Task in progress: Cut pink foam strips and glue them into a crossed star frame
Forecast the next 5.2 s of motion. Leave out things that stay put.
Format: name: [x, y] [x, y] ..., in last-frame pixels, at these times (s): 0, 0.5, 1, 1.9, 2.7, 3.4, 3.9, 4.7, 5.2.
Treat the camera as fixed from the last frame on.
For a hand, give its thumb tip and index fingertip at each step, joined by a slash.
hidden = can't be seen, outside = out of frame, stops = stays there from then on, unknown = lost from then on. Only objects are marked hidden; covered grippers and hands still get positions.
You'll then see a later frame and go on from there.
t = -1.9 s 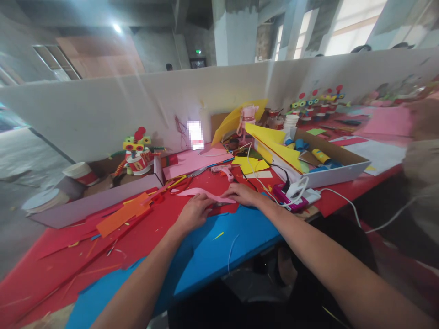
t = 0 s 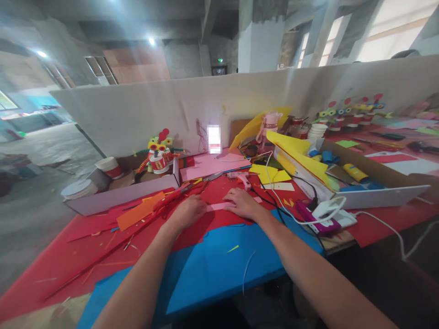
pink foam strip: [215, 207] [215, 206] [215, 203] [212, 197] stops
left hand: [207, 208]/[205, 214] [209, 208]/[207, 212] [203, 208]/[205, 211] [196, 199]/[197, 202] unknown
right hand: [224, 208]/[223, 202] [225, 206]/[224, 203] [226, 202]/[224, 204] [224, 203]/[221, 205] [224, 213]/[225, 214] [226, 212]/[226, 213] [225, 208]/[226, 209] [225, 209]/[224, 208] [231, 208]/[233, 209]

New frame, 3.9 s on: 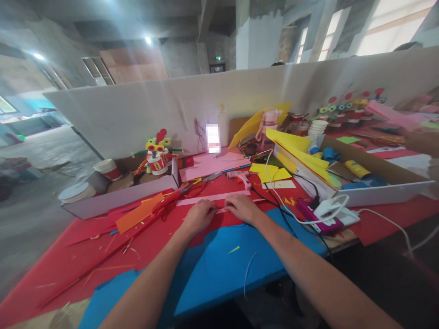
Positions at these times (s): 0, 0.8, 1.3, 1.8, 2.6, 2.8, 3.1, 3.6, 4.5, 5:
left hand: [215, 210]/[217, 214] [212, 211]/[214, 213] [207, 215]/[207, 218] [210, 216]/[209, 221] [207, 212]/[209, 217] stops
right hand: [225, 208]/[226, 210] [225, 210]/[224, 208] [231, 209]/[233, 209] [232, 210]/[233, 212] [231, 208]/[234, 211] [231, 209]/[235, 212] [232, 209]/[237, 211] [232, 209]/[237, 210] [221, 211]/[221, 212] [222, 213]/[222, 211]

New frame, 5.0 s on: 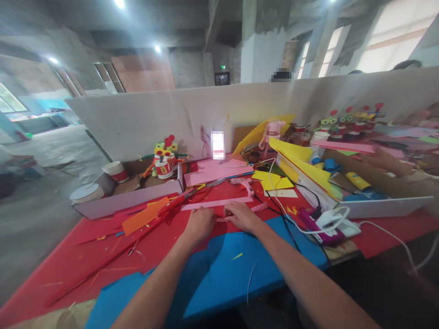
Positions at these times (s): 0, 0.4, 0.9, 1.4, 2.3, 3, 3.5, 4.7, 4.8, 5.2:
pink foam strip: [222, 219] [222, 208] [219, 197] [217, 202] [211, 201] [207, 199] [197, 199] [190, 199] [193, 200] [198, 201]
left hand: [213, 218]/[214, 221] [215, 209]/[214, 212] [215, 202]/[214, 199] [215, 199]/[213, 206] [219, 202]/[217, 208] [214, 199]/[213, 205] [211, 198]/[210, 205] [209, 196]/[208, 202] [211, 197]/[210, 203] [215, 199]/[214, 204]
right hand: [226, 219]/[226, 217] [223, 212]/[223, 216] [223, 198]/[221, 204] [222, 202]/[220, 207] [217, 204]/[215, 205] [218, 202]/[217, 205] [218, 203]/[219, 198] [222, 197]/[227, 198] [221, 201]/[225, 199] [218, 203]/[218, 203]

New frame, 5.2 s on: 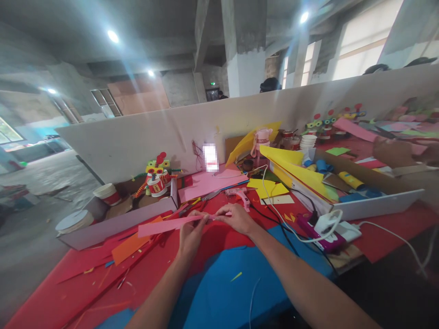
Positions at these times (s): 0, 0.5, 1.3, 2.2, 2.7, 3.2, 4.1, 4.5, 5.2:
pink foam strip: [192, 218] [186, 219] [173, 221] [171, 220] [171, 219] [181, 220] [193, 212] [210, 217] [209, 219]
left hand: [209, 215]/[209, 220] [214, 218]/[213, 225] [202, 213]/[202, 221] [200, 213]/[200, 219] [203, 213]/[202, 218] [212, 217]/[211, 219] [207, 220]/[203, 220] [223, 234]/[220, 233] [216, 220]/[214, 221]
right hand: [213, 218]/[213, 219] [212, 218]/[212, 221] [217, 210]/[220, 206] [220, 206]/[227, 210] [220, 213]/[222, 215] [212, 217]/[214, 221] [217, 210]/[215, 211] [210, 223]/[209, 222] [217, 221]/[216, 224]

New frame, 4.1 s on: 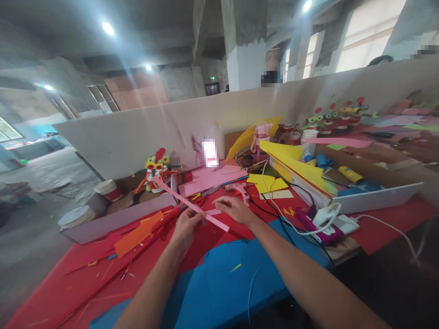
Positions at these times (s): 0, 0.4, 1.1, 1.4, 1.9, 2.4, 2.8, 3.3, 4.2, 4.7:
pink foam strip: [193, 207] [210, 211] [208, 213] [211, 212] [221, 211] [226, 210] [229, 212] [228, 213] [240, 220] [239, 221]
left hand: [206, 214]/[202, 215] [222, 228]/[219, 227] [215, 214]/[213, 216] [215, 213]/[212, 215] [214, 216]/[210, 204] [207, 216]/[208, 215] [210, 217]/[210, 214] [207, 215]/[206, 216] [206, 209]/[203, 206] [209, 211]/[209, 215]
right hand: [216, 205]/[214, 206] [210, 217]/[209, 216] [217, 216]/[216, 219] [218, 214]/[217, 217] [221, 210]/[218, 213] [223, 211]/[219, 210] [217, 215]/[214, 215] [217, 213]/[214, 216] [209, 212]/[211, 219] [208, 213]/[210, 221]

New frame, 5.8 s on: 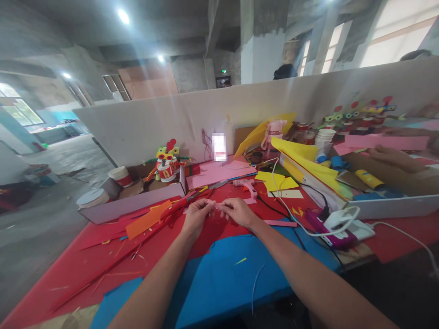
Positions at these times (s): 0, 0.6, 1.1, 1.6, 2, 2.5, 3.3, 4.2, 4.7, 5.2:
pink foam strip: [249, 218] [235, 210] [234, 208] [232, 212] [232, 212] [236, 209] [224, 188] [233, 188] stops
left hand: [216, 202]/[214, 207] [206, 196]/[204, 204] [204, 195]/[202, 203] [223, 207]/[220, 209] [223, 208]/[218, 212] [206, 197]/[204, 207] [206, 196]/[204, 202] [226, 210]/[224, 220] [226, 208]/[225, 220] [224, 207]/[220, 222]
right hand: [216, 206]/[220, 215] [221, 207]/[224, 213] [220, 205]/[223, 213] [219, 208]/[221, 215] [220, 210]/[223, 216] [223, 210]/[226, 218] [215, 204]/[214, 207] [217, 203]/[224, 212] [221, 199]/[223, 209] [222, 197]/[224, 206]

